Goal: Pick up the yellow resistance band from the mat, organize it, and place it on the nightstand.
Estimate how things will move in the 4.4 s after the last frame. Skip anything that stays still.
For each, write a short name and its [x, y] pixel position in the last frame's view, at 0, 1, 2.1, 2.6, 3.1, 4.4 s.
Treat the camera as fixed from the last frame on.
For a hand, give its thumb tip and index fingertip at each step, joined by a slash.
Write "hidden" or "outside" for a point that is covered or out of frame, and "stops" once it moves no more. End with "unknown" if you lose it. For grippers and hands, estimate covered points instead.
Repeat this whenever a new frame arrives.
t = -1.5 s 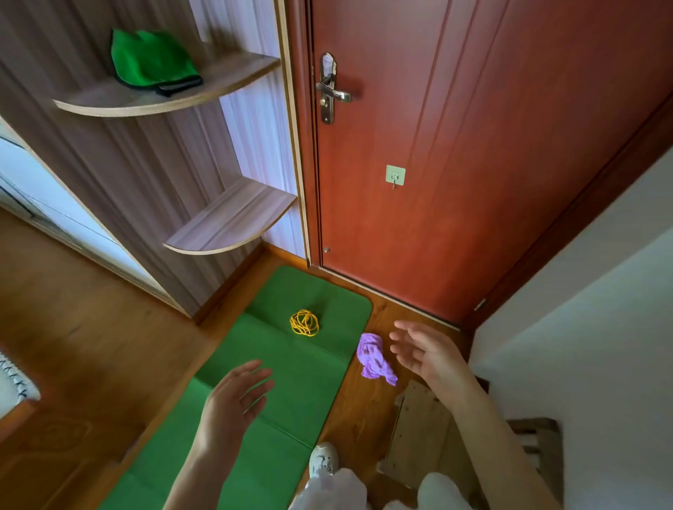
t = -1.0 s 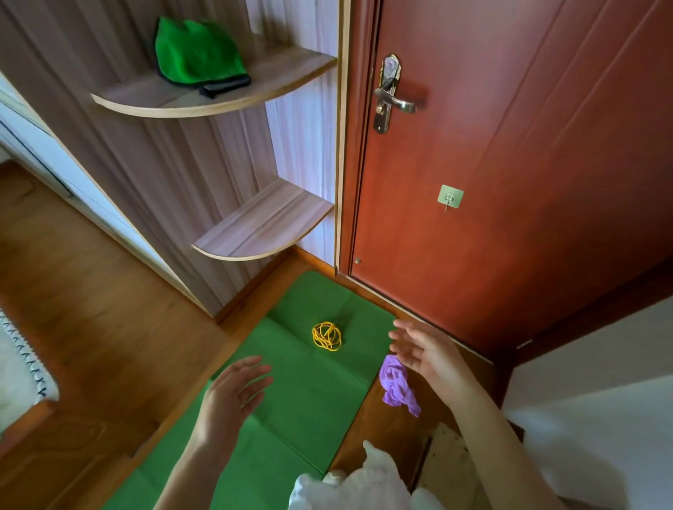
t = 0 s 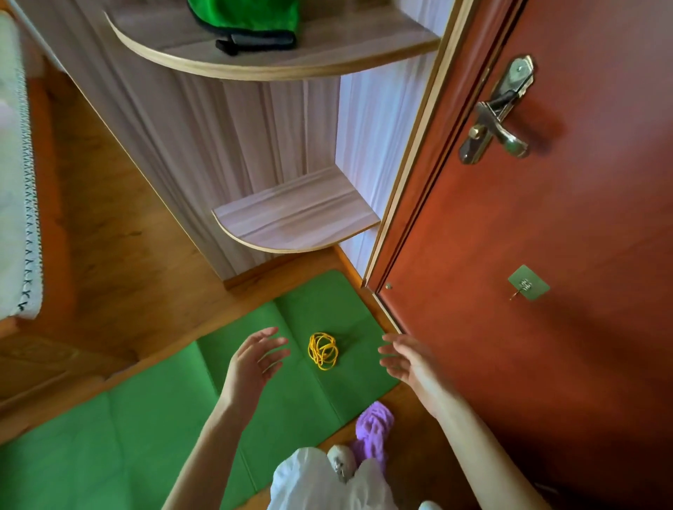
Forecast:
yellow resistance band: [323, 350] [323, 350] [325, 359] [314, 372] [294, 389] [265, 398]
left hand: [270, 340]/[279, 330] [303, 360]/[307, 355] [305, 365]/[308, 360] [306, 369]/[298, 353] [292, 382]/[289, 372] [255, 389]/[260, 390]
right hand: [392, 346]/[382, 339] [339, 355]/[338, 346] [328, 354]/[328, 353] [312, 360]/[311, 358] [289, 379]/[287, 377] [266, 379]/[264, 375]

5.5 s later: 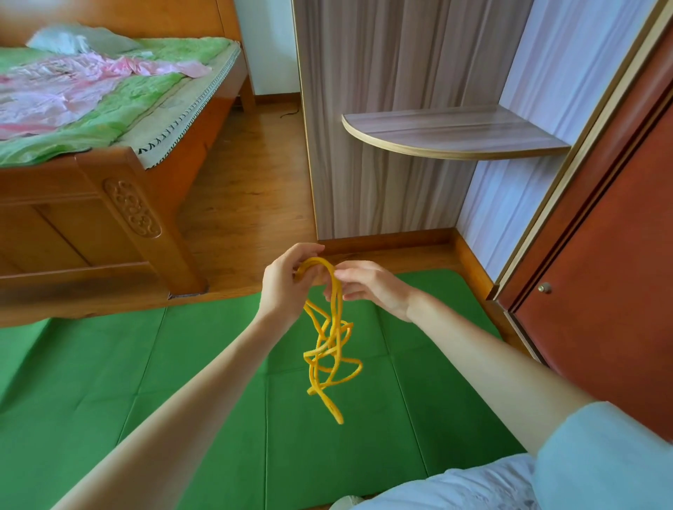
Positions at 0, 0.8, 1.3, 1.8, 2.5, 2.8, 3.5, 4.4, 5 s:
yellow resistance band: [330, 331] [332, 314] [318, 318] [314, 310] [325, 316] [325, 322] [325, 321] [312, 291] [295, 314]
left hand: [318, 267]/[323, 249] [342, 277]/[341, 267] [312, 264]/[322, 263] [302, 251]/[311, 255] [343, 343]/[323, 332] [325, 335]/[315, 343] [320, 317]/[314, 325] [269, 288]/[265, 277] [247, 315]/[259, 316]
right hand: [329, 276]/[322, 287] [298, 251]/[293, 251] [330, 328]/[336, 288] [317, 327]/[332, 333] [339, 332]/[326, 270] [343, 327]/[313, 261] [348, 308]/[346, 282] [336, 310]/[339, 302] [355, 313]/[348, 320]

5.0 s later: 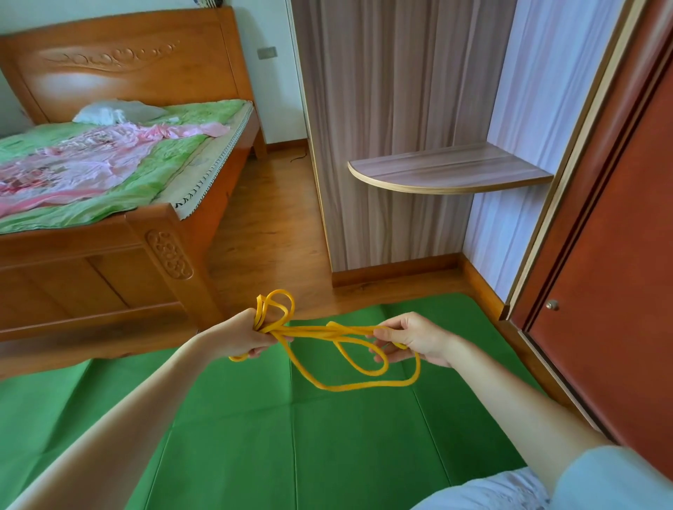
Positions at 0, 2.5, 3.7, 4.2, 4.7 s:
yellow resistance band: [321, 336] [256, 324] [304, 301] [314, 336] [298, 345]
left hand: [280, 339]/[290, 340] [220, 312]/[212, 311] [288, 328]/[284, 331] unknown
right hand: [372, 333]/[366, 339] [419, 387]/[365, 381] [321, 321]/[329, 331] [316, 313]/[311, 338] [299, 360]/[298, 318]

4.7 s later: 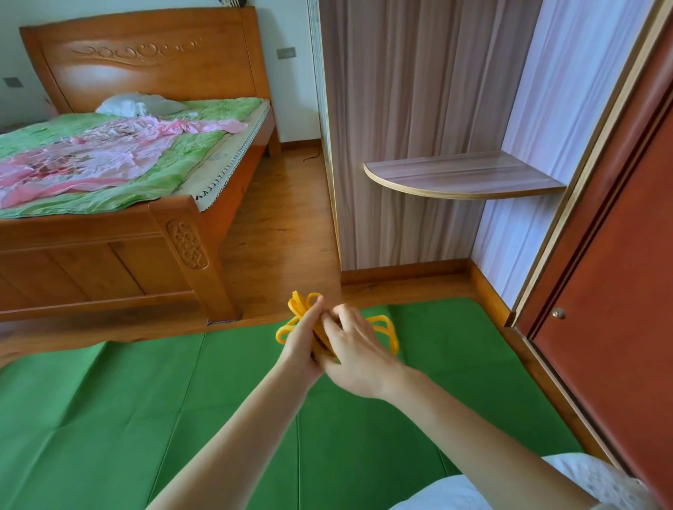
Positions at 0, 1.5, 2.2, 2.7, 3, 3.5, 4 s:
yellow resistance band: [319, 331] [288, 337] [303, 342] [287, 330] [280, 334] [315, 354] [328, 389]
left hand: [325, 297]/[334, 309] [263, 297]/[264, 311] [298, 283]/[296, 305] [284, 291]/[285, 307] [274, 296]/[278, 311] [339, 334]/[337, 350] [366, 380]/[366, 384]
right hand: [317, 346]/[317, 307] [375, 357]/[360, 339] [325, 358]/[316, 358] [349, 328]/[329, 346] [314, 396]/[314, 384] [337, 321]/[329, 331] [328, 323]/[336, 346]

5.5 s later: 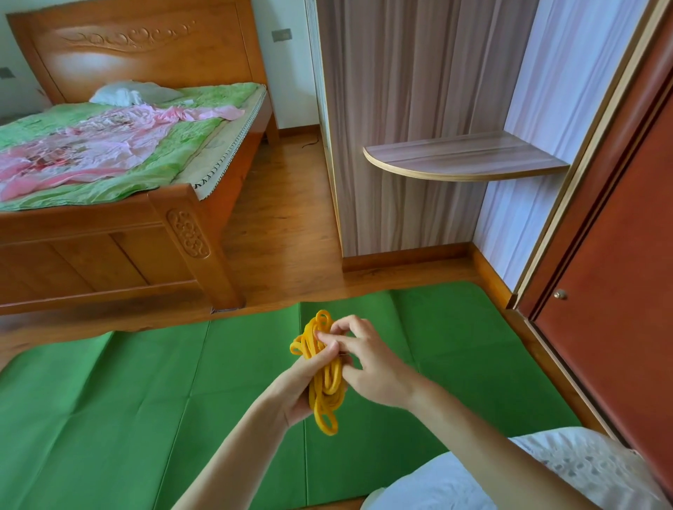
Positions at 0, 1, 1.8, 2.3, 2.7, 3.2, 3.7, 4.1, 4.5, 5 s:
yellow resistance band: [324, 370] [331, 315] [17, 78] hidden hidden hidden hidden hidden hidden outside
left hand: [348, 343]/[351, 352] [344, 306]/[345, 302] [67, 76]/[73, 59] unknown
right hand: [334, 354]/[313, 330] [385, 312]/[376, 306] [281, 15]/[258, 23] outside unknown

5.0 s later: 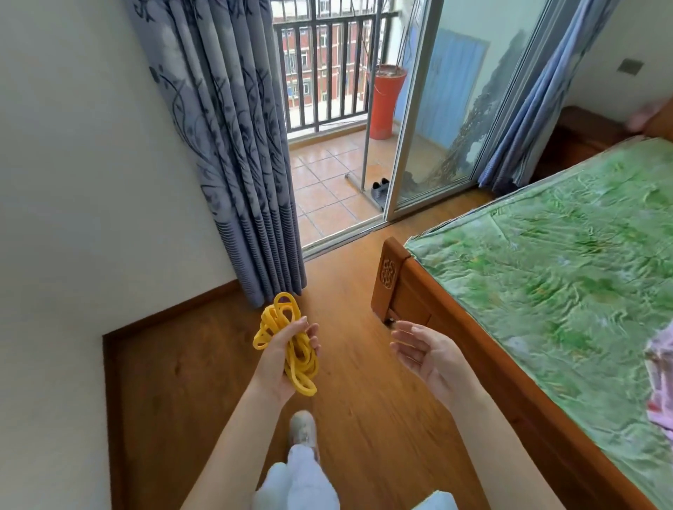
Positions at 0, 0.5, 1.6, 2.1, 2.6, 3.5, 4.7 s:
yellow resistance band: [289, 342] [290, 177] [387, 94] [422, 73] [473, 72] [547, 59] [615, 67]
left hand: [308, 320]/[312, 322] [307, 167]/[308, 172] [399, 94]/[399, 94] [431, 76]/[430, 73] [482, 76]/[481, 73] [555, 63]/[554, 60] [622, 70]/[623, 67]
right hand: [412, 328]/[394, 327] [388, 179]/[378, 176] [443, 103]/[439, 99] [468, 87]/[466, 83] [520, 81]/[518, 77] [592, 66]/[590, 63] [665, 73]/[663, 70]

